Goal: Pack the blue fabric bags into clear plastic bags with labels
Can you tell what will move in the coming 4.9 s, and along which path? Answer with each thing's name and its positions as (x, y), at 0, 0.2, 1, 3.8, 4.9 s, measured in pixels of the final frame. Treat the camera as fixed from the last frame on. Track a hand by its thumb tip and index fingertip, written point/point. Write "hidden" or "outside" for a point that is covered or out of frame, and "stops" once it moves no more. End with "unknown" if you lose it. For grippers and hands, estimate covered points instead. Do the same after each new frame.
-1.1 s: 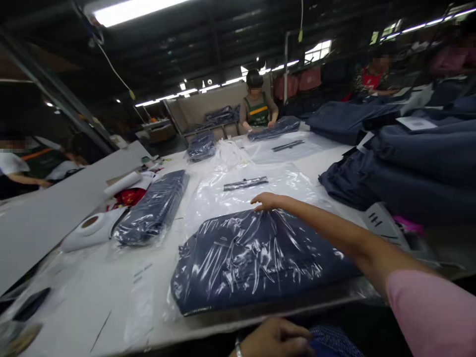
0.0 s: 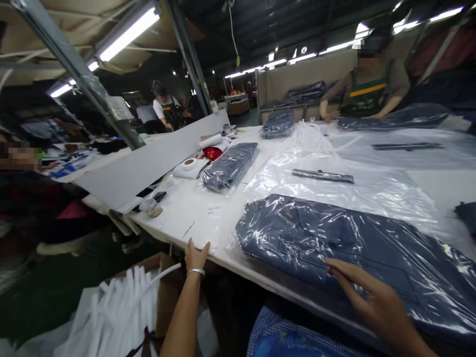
white label backing sheet: (210, 227) (204, 231) (223, 282) (207, 212) (207, 212)
small white barcode sticker: hidden hidden (216, 258) (235, 209) (336, 248)
left hand: (208, 242)/(191, 238) (203, 246)/(188, 246) (193, 307)/(180, 291) (233, 215)/(225, 202) (336, 247)/(323, 227)
right hand: (334, 280)/(325, 263) (275, 270)/(267, 264) (228, 261)/(229, 262) (246, 222)/(247, 218) (347, 254)/(342, 245)

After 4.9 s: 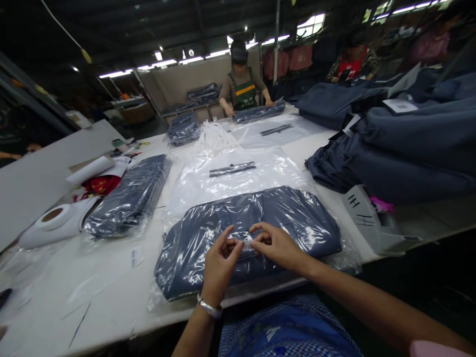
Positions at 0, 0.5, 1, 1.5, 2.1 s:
small white barcode sticker: (244, 241) (245, 219) stops
left hand: (242, 242)/(233, 226) (242, 216)/(234, 206) (242, 216)/(235, 205) (240, 219)/(235, 205) (244, 225)/(242, 207)
right hand: (250, 243)/(248, 235) (249, 216)/(249, 219) (250, 219)/(249, 216) stops

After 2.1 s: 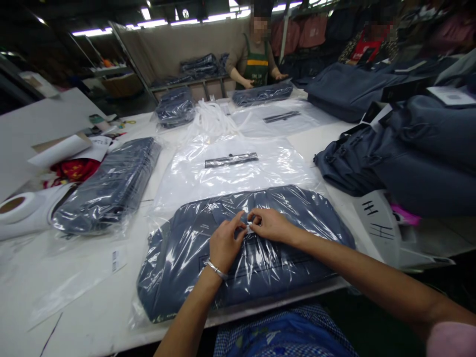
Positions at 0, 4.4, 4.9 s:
blue fabric bag with handles and tags: (439, 124) hidden (346, 175)

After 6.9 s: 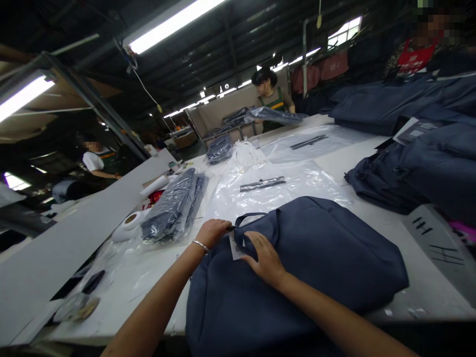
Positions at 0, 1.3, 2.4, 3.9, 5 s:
blue fabric bag with handles and tags: (294, 268) (293, 271) (293, 271) (293, 274) (293, 277)
left hand: (229, 230)/(230, 228) (225, 230)/(226, 216) (253, 274)/(253, 257) (232, 267)/(233, 255) (249, 260)/(249, 253)
right hand: (247, 256)/(245, 236) (248, 242)/(242, 241) (274, 255)/(265, 247) (272, 244)/(270, 242) (263, 259)/(262, 243)

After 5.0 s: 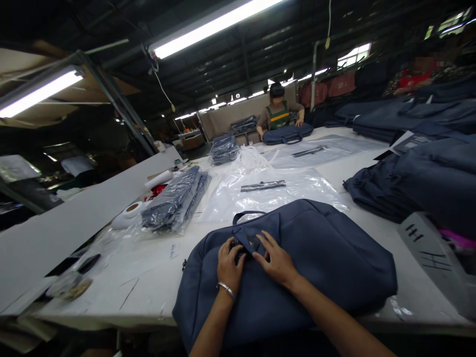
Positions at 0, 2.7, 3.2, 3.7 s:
blue fabric bag with handles and tags: (283, 273) (284, 249) (248, 188) (276, 261)
left hand: (242, 254)/(242, 247) (261, 260)/(260, 248) (237, 221)/(266, 209) unknown

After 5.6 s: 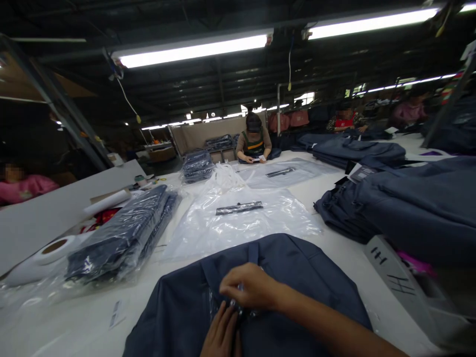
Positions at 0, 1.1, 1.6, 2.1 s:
empty clear plastic bag: (242, 220) (242, 220) (235, 220) (228, 223)
left hand: (231, 328)/(239, 312) (233, 234)/(232, 237) (229, 226)/(230, 231) (219, 216)/(222, 218)
right hand: (222, 292)/(220, 297) (216, 290)/(207, 290) (236, 237)/(229, 231) (242, 245)/(243, 247)

